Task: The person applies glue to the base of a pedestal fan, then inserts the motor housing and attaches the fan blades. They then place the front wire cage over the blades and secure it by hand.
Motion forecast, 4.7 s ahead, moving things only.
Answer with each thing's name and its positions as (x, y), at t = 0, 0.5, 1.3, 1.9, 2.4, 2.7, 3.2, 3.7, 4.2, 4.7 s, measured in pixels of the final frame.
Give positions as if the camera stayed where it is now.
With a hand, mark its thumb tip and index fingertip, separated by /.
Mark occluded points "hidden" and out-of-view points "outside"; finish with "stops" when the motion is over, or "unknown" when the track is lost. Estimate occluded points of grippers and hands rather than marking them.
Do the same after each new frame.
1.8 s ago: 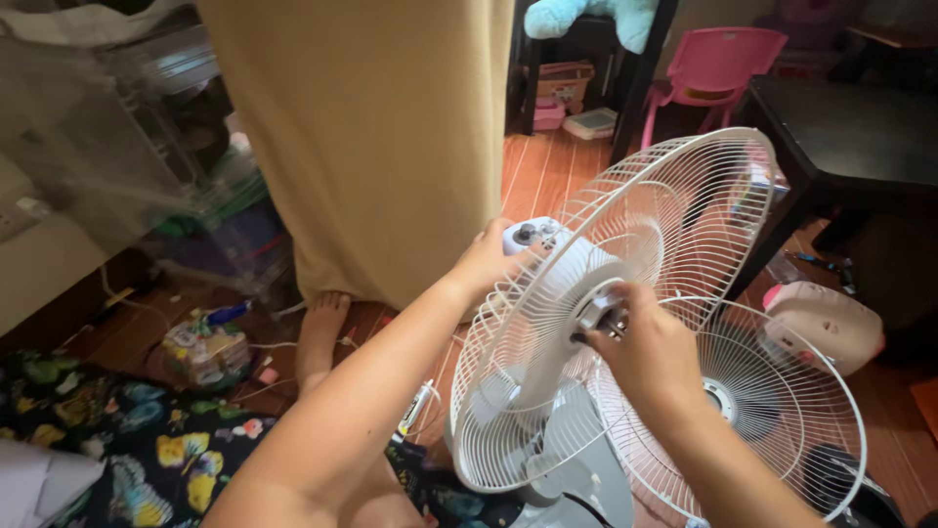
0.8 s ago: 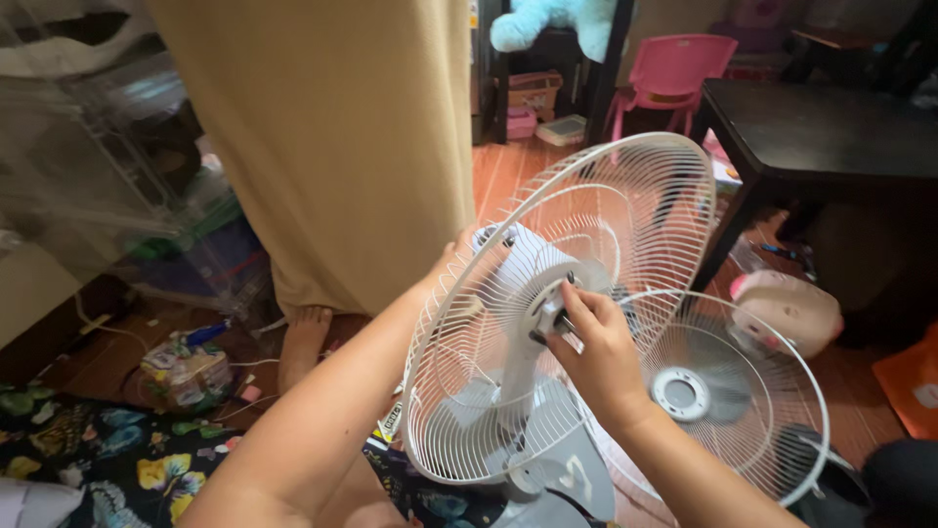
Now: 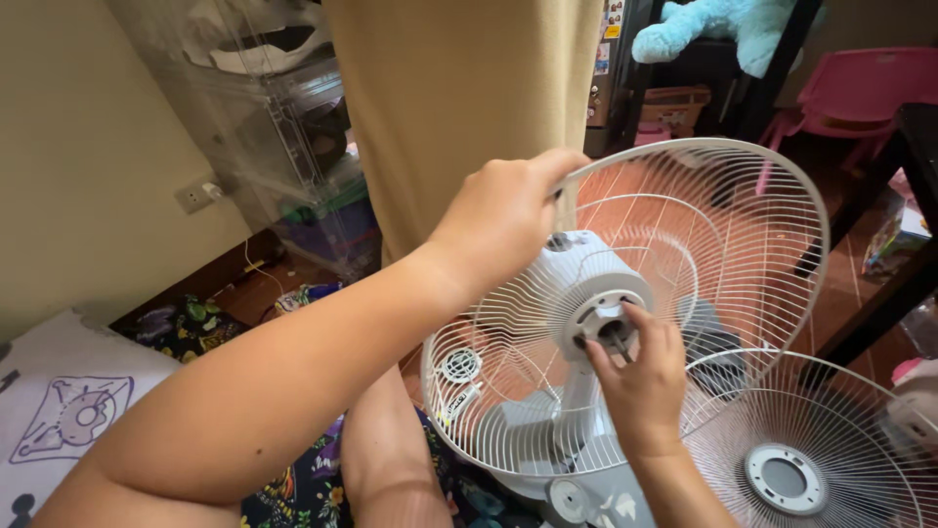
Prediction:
white pedestal fan with rear wire cage: (601, 298) (601, 295) (585, 287) (584, 284) (575, 295) stops
left hand: (553, 191)/(588, 160) (544, 182)/(579, 145) (531, 184)/(565, 147) (539, 180)/(570, 149) (547, 182)/(570, 157) (546, 183)/(570, 158) (540, 179)/(570, 152) (543, 178)/(570, 151) (548, 176)/(573, 156) (545, 180)/(567, 161)
right hand: (591, 344)/(628, 309) (592, 349)/(623, 308) (592, 344)/(620, 307) (594, 342)/(630, 311) (590, 344)/(617, 305) (591, 333)/(631, 313) (601, 341)/(629, 331) (603, 347)/(643, 320) (602, 342)/(640, 317) (595, 329)/(627, 337)

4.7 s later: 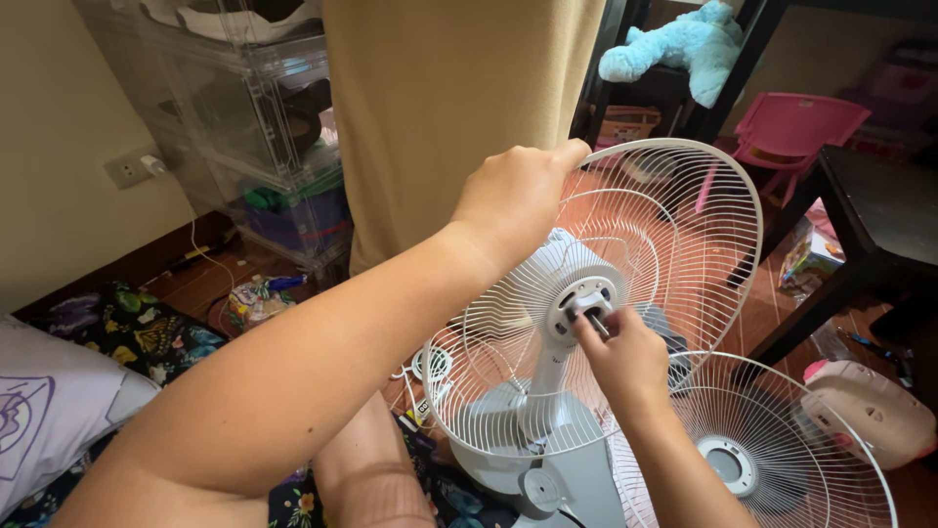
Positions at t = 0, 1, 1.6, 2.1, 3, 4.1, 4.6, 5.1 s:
white pedestal fan with rear wire cage: (580, 286) (584, 288) (587, 296) (590, 302) (595, 313) (590, 318) stops
white plastic lock nut: (589, 311) (588, 316) (594, 313) (590, 324) (592, 329) (595, 343) (583, 333) (589, 335)
left hand: (552, 178)/(573, 162) (579, 191)/(588, 154) (550, 250)/(559, 252) (554, 267)/(543, 234) (558, 273)/(561, 245) (538, 276)/(539, 247) (546, 277)/(549, 247) (560, 271)/(563, 240)
right hand: (577, 324)/(604, 332) (573, 339)/(607, 305) (592, 324)/(624, 324) (618, 322)/(612, 334) (600, 335)/(625, 345) (624, 343)/(605, 376) (615, 339)/(572, 371) (653, 366)/(622, 384)

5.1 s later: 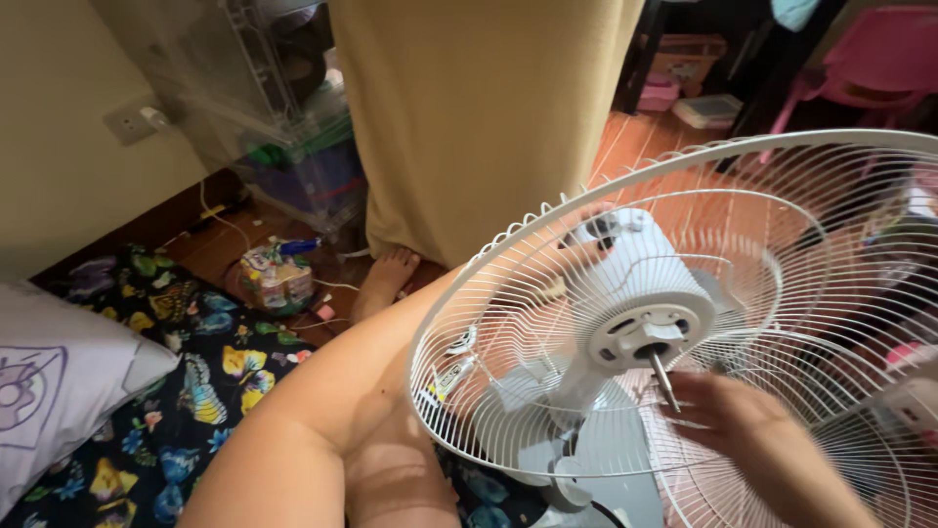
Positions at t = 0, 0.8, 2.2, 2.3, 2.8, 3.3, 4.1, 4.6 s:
white pedestal fan with rear wire cage: (648, 308) (637, 294) (660, 295) (656, 294) (645, 290) (675, 294) (673, 279) (666, 285)
white plastic lock nut: (651, 343) (651, 343) (669, 336) (665, 335) (646, 334) (676, 341) stops
left hand: (607, 247)/(611, 207) (610, 374)/(614, 366) (467, 326)/(475, 286) (460, 323)/(471, 285) (439, 295)/(461, 269) (443, 258)/(480, 240) (462, 229)/(493, 217) (473, 235)/(503, 226)
right hand: (718, 366)/(672, 380) (868, 453)/(865, 451) (674, 323)/(675, 367) (669, 319)/(667, 365) (663, 319)/(635, 362) (892, 400)/(875, 368) outside outside

